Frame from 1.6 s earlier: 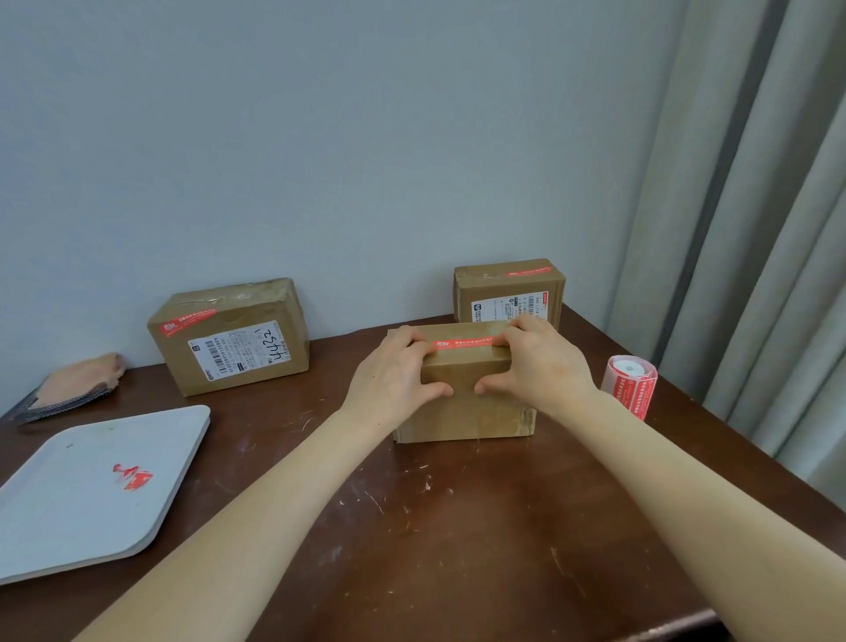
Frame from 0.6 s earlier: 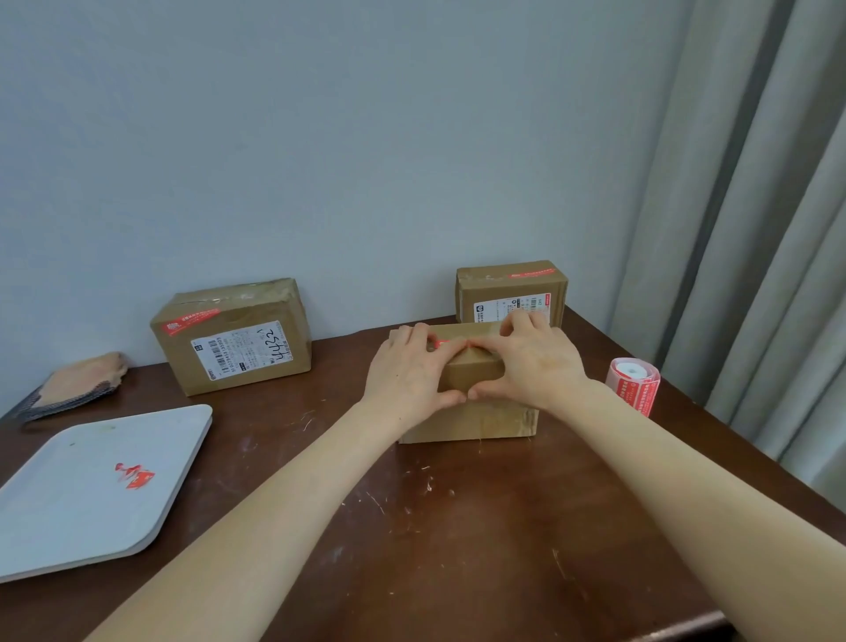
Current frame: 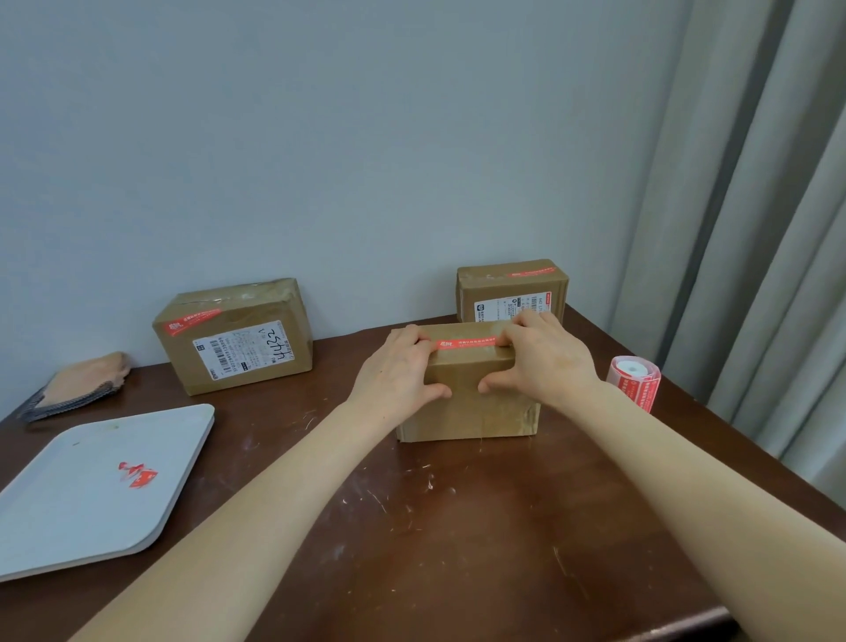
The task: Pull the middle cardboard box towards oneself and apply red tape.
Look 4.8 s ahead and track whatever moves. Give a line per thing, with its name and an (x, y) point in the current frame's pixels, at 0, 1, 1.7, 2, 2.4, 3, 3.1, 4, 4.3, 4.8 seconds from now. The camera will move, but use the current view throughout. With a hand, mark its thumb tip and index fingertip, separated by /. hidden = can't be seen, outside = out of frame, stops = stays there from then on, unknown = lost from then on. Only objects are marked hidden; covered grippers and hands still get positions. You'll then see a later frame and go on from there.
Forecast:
cardboard box with blue-marked shipping label: (468, 383) (468, 383) (468, 383) (466, 382) (463, 353) (462, 341) (462, 347) (456, 378) stops
left hand: (455, 384)/(438, 336) (453, 379)/(441, 329) (431, 370)/(401, 306) (428, 391)/(400, 356) (412, 333)/(385, 316) (404, 321)/(403, 309) (406, 321)/(403, 309) (406, 367)/(408, 347) (417, 369)/(409, 352) (403, 370)/(410, 353)
right hand: (471, 383)/(496, 339) (477, 376)/(489, 329) (490, 384)/(524, 300) (498, 397)/(534, 352) (519, 325)/(542, 322) (508, 311)/(515, 318) (508, 313)/(514, 329) (473, 390)/(483, 316) (478, 381)/(486, 326) (482, 383)/(488, 327)

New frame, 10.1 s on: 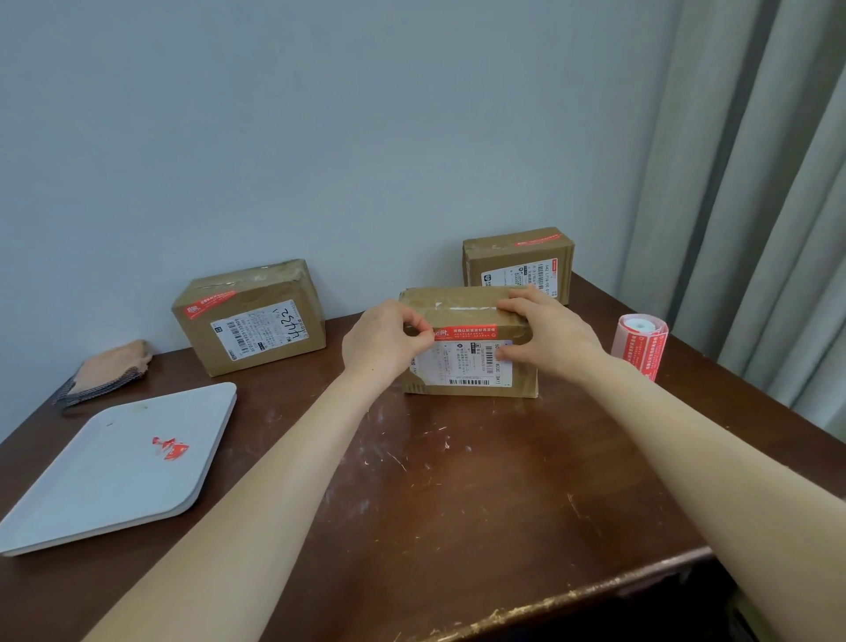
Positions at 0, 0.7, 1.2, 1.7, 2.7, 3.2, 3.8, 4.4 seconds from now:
strip of red tape: (464, 332) (466, 335) (466, 336) (468, 338) (470, 339) (452, 319) (481, 250) (467, 270)
left hand: (431, 323)/(434, 332) (432, 332)/(436, 342) (435, 336)/(437, 342) (433, 339)/(435, 349) (438, 341)/(440, 347) (425, 316)/(426, 319) (464, 254)/(448, 251) (444, 261)/(442, 264)
right hand: (495, 348)/(496, 294) (494, 348)/(496, 295) (494, 349)/(496, 296) (497, 349)/(497, 296) (502, 349)/(499, 296) (490, 318)/(503, 270) (500, 250)/(502, 253) (486, 262)/(496, 272)

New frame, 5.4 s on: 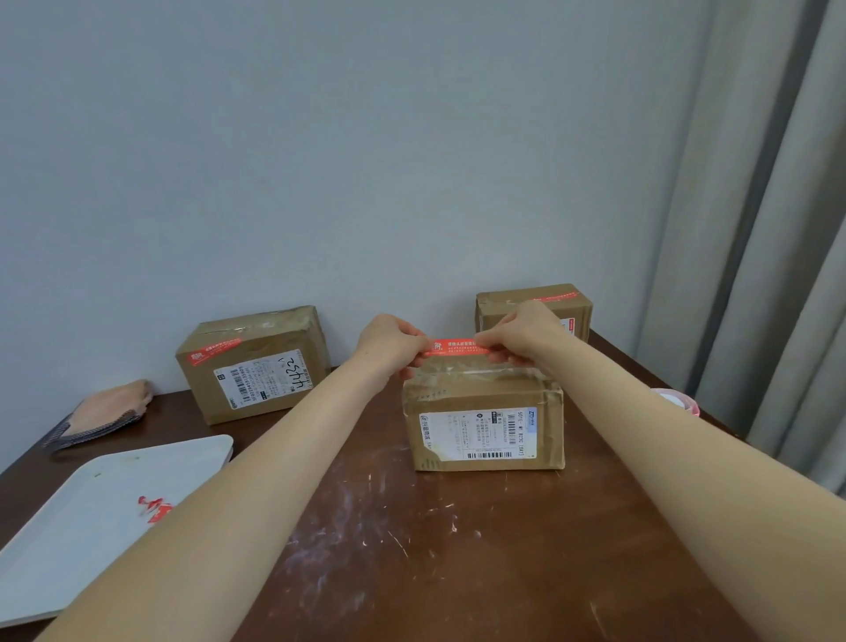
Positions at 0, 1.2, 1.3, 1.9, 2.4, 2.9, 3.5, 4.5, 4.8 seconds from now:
strip of red tape: (456, 347) (465, 369) stops
left hand: (429, 342)/(428, 346) (443, 366)/(430, 345) (445, 365)/(434, 347) (444, 363)/(434, 347) (446, 362)/(434, 349) (447, 368)/(435, 350) (443, 365)/(435, 349) (471, 390)/(466, 360) (470, 400)/(452, 360)
right hand: (477, 345)/(486, 352) (487, 362)/(501, 368) (489, 362)/(503, 368) (486, 366)/(507, 371) (485, 357)/(504, 365) (490, 367)/(511, 370) (486, 366)/(507, 370) (462, 410)/(465, 369) (460, 413)/(473, 366)

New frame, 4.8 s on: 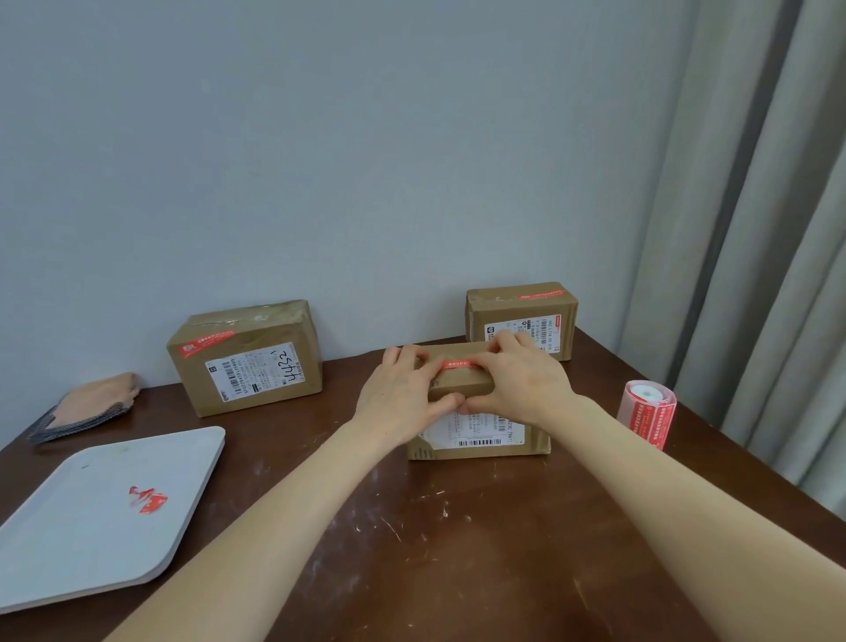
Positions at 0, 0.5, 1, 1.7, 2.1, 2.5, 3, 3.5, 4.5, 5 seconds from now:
right hand: (452, 402)/(464, 358) (455, 403)/(459, 350) (465, 406)/(482, 365) (466, 409)/(474, 340) (465, 408)/(486, 358) (462, 408)/(456, 349) (474, 403)/(493, 362) (467, 405)/(485, 354) (477, 400)/(487, 358) (469, 404)/(485, 350)

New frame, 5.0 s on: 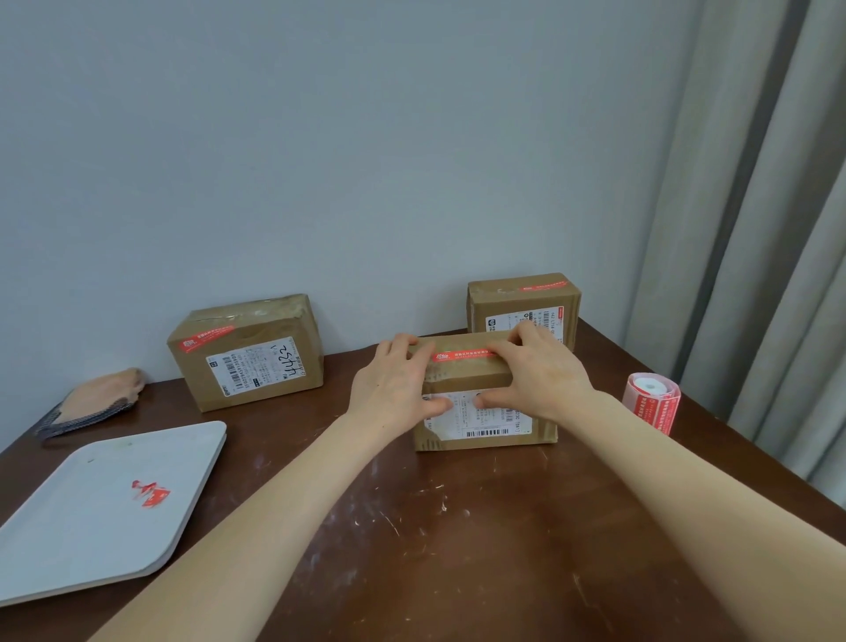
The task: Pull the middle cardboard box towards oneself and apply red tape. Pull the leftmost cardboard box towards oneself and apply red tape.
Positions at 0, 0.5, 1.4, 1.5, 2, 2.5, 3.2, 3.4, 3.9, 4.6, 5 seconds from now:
cardboard box with blue-marked shipping label: (482, 392) (482, 392) (482, 392) (482, 392) (482, 392) (454, 342) (407, 316) (404, 335) (412, 328) stops
strip of red tape: (464, 355) (464, 355) (464, 355) (464, 355) (464, 355) (435, 331) (401, 304) stops
left hand: (452, 396)/(436, 335) (447, 393)/(436, 340) (443, 390)/(437, 344) (439, 387)/(433, 338) (425, 400)/(386, 354) (388, 311)/(396, 304) (342, 291)/(340, 298) (346, 321)/(345, 331) (374, 323)/(359, 327) (363, 315)/(334, 308) (250, 317)/(223, 312)
right hand: (468, 397)/(484, 343) (475, 391)/(487, 338) (479, 392)/(487, 350) (481, 392)/(488, 341) (506, 396)/(558, 328) (504, 305)/(511, 332) (453, 307)/(463, 308) (456, 335)/(465, 319) (449, 331)/(463, 315) (441, 311)/(463, 277) (331, 315)/(348, 282)

